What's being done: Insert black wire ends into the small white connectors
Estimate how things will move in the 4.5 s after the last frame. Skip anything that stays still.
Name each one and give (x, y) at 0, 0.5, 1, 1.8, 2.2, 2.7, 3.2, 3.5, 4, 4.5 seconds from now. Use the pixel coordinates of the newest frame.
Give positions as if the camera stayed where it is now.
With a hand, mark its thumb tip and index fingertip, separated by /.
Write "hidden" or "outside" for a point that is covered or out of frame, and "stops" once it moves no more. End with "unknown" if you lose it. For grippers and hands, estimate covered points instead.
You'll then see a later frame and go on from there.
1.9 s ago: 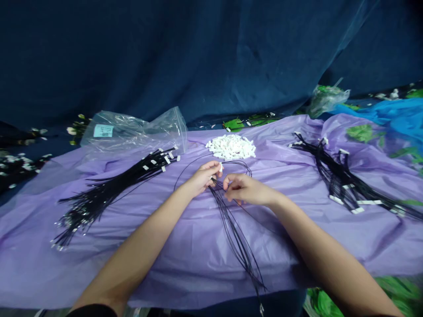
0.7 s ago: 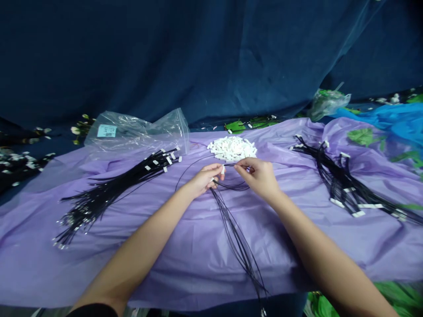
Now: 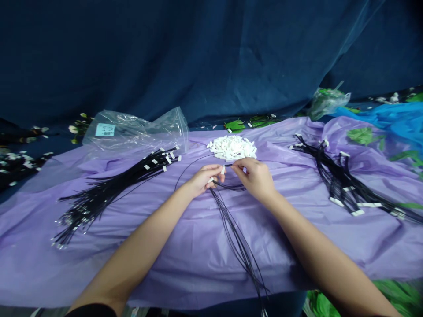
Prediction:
right hand: (234, 167)/(233, 168) (232, 169)/(230, 170) (229, 174)/(225, 175) (233, 171)/(233, 174) (279, 138)/(271, 141) (240, 167)/(240, 168) (239, 168)/(239, 170) (239, 168)/(238, 170) (231, 171)/(231, 172) (231, 171)/(231, 173)

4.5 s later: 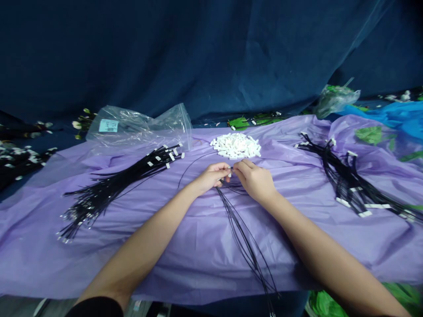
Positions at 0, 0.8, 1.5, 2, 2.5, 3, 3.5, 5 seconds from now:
black wire bundle with white connectors: (224, 193) (222, 184) (222, 185) (223, 187) (223, 187) (221, 185) (222, 186) (224, 187)
left hand: (234, 171)/(229, 176) (221, 155)/(220, 161) (218, 156)/(217, 162) (219, 159)/(220, 163) (218, 157)/(218, 162) (213, 154)/(214, 160) (223, 158)/(222, 162) (227, 164)/(228, 166)
right hand: (236, 169)/(235, 171) (221, 193)/(229, 200) (220, 191)/(224, 198) (222, 188)/(228, 191) unknown

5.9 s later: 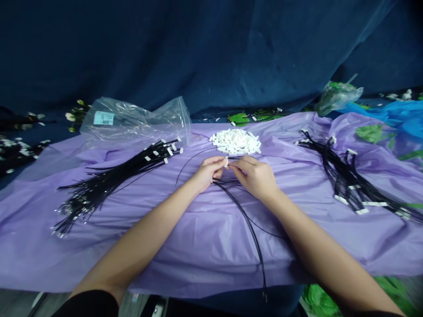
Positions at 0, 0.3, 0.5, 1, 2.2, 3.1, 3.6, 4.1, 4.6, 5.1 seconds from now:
left hand: (229, 161)/(228, 166) (228, 159)/(228, 163) (224, 155)/(224, 159) (219, 152)/(220, 156) (220, 151)/(220, 157) (223, 153)/(222, 159) (226, 156)/(225, 159) (228, 159)/(227, 161) (228, 159)/(226, 162) (230, 161)/(229, 164)
right hand: (233, 167)/(231, 167) (235, 167)/(233, 165) (242, 168)/(246, 167) (234, 190)/(233, 187) (229, 185)/(230, 188) (269, 139)/(262, 146) (245, 158)/(244, 161) (241, 164)/(240, 168) (242, 165)/(240, 168) (235, 167)/(233, 166)

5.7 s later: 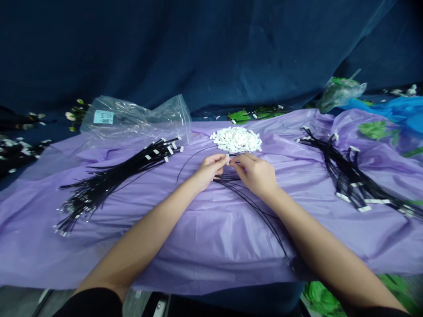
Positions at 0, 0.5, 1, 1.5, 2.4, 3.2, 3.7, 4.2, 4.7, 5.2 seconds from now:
black wire bundle with white connectors: (226, 181) (225, 177) (220, 173) (218, 172) (224, 179) (224, 179) (225, 180) (225, 182) (224, 182) (222, 178)
left hand: (230, 157)/(230, 161) (219, 148)/(219, 153) (213, 148)/(216, 151) (213, 148)/(216, 150) (226, 153)/(225, 155) (225, 153)/(226, 157) (228, 155)/(228, 159) (230, 157)/(231, 161) (229, 156)/(229, 160) (222, 150)/(221, 158)
right hand: (234, 164)/(233, 162) (244, 167)/(257, 168) (237, 180)/(234, 178) (248, 174)/(242, 170) (241, 165)/(236, 161) (246, 166)/(241, 170) (246, 165)/(240, 167) (235, 164)/(233, 164) (236, 163)/(234, 162) (228, 183)/(229, 186)

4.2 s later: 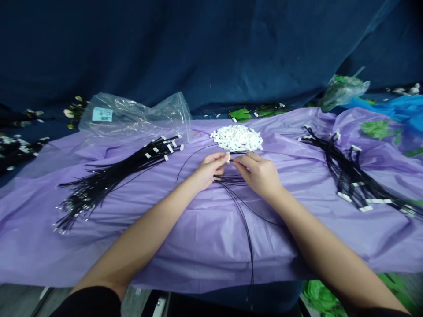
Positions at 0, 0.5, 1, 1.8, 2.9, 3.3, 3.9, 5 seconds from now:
left hand: (231, 156)/(232, 160) (230, 154)/(230, 158) (223, 149)/(222, 157) (226, 150)/(223, 157) (225, 150)/(226, 151) stops
right hand: (236, 163)/(234, 163) (237, 161)/(235, 160) (229, 182)/(230, 185) (234, 163)/(227, 163) (246, 162)/(248, 167) (247, 161)/(249, 167) (246, 162)/(249, 168) (245, 160)/(242, 162)

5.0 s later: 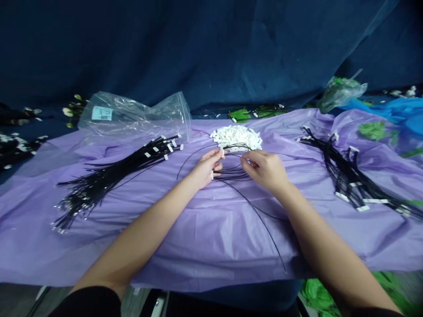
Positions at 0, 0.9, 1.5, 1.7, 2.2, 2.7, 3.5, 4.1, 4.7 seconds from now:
black wire bundle with white connectors: (225, 177) (226, 179) (223, 169) (223, 169) (221, 168) (219, 167) (226, 176) stops
left hand: (226, 150)/(227, 153) (230, 155)/(230, 157) (214, 143)/(215, 149) (215, 143)/(217, 148) (213, 142)/(213, 148) (212, 141)/(210, 149) (226, 152)/(228, 155) stops
right hand: (245, 160)/(242, 162) (233, 161)/(234, 161) (235, 183)/(240, 186) (229, 184)/(234, 189) (248, 182)/(243, 184) (267, 158)/(257, 167) (239, 160)/(240, 162) (239, 160)/(240, 162) (238, 162)/(236, 163)

